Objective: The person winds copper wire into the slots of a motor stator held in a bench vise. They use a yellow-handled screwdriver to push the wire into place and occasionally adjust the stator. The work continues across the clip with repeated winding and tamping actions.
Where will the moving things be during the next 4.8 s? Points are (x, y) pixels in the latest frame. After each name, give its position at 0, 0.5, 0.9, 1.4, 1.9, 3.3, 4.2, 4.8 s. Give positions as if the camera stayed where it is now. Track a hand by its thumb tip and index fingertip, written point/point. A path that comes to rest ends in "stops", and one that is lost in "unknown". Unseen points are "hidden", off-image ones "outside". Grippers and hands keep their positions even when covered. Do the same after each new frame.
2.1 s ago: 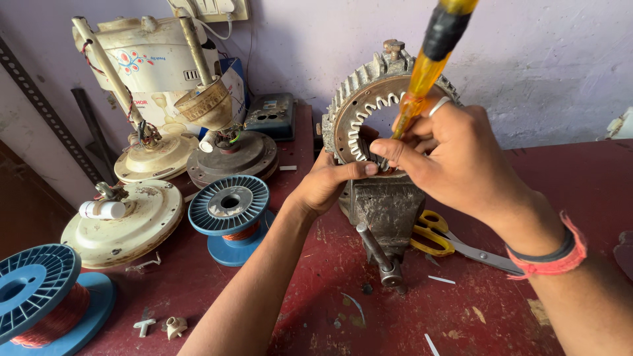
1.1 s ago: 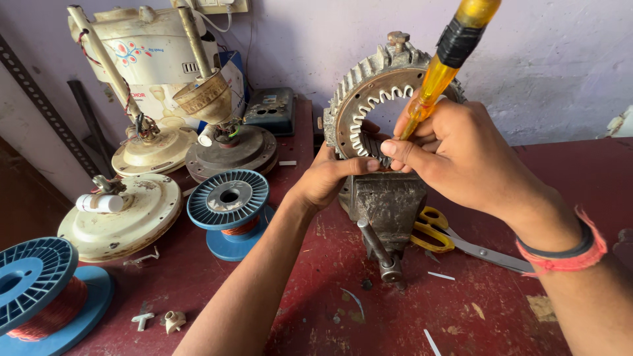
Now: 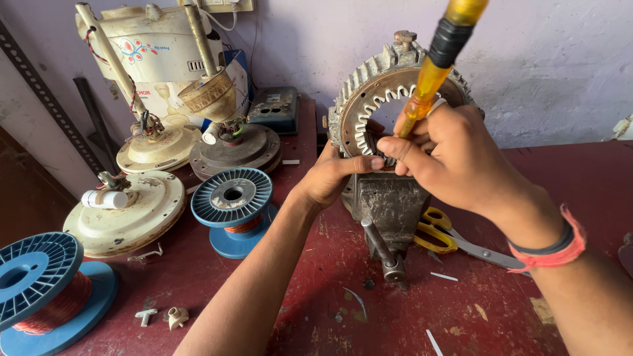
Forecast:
yellow-handled screwdriver: (429, 81) (438, 82) (442, 81) (467, 87) (510, 190) (467, 153) (459, 88) (516, 92)
right hand: (384, 143)/(399, 139) (389, 144)/(408, 144) (392, 145)/(405, 143) (398, 143)/(413, 139) (418, 161)/(424, 170) (388, 166)/(395, 167) (390, 142)/(396, 143) (426, 124)/(426, 127)

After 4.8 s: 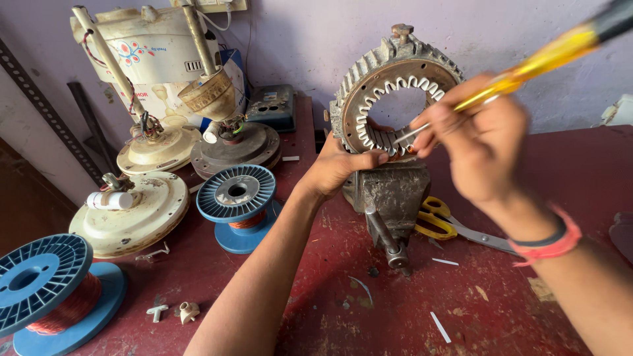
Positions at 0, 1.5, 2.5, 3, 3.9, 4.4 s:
yellow-handled screwdriver: (519, 75) (527, 171) (500, 181) (502, 183) (506, 188) (506, 188)
left hand: (384, 159)/(382, 132) (385, 163)/(384, 131) (367, 125)/(353, 87) (317, 163)/(370, 138) (377, 192)/(415, 187) (381, 191)/(409, 177)
right hand: (432, 111)/(432, 114) (434, 162)/(444, 156) (488, 197)/(503, 201) (491, 155)/(496, 157) (405, 237)/(405, 234) (398, 238)/(421, 240)

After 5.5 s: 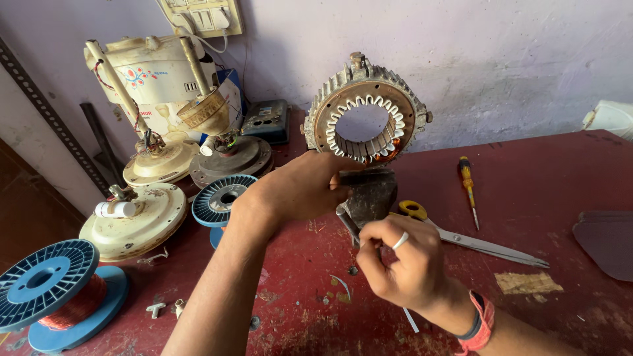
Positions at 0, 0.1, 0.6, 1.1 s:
left hand: (344, 195)/(368, 165) (352, 197)/(366, 166) (356, 213)/(356, 183) (340, 211)/(340, 202)
right hand: (367, 239)/(369, 241) (359, 246)/(360, 249) (348, 273)/(343, 271) (346, 275)/(338, 276)

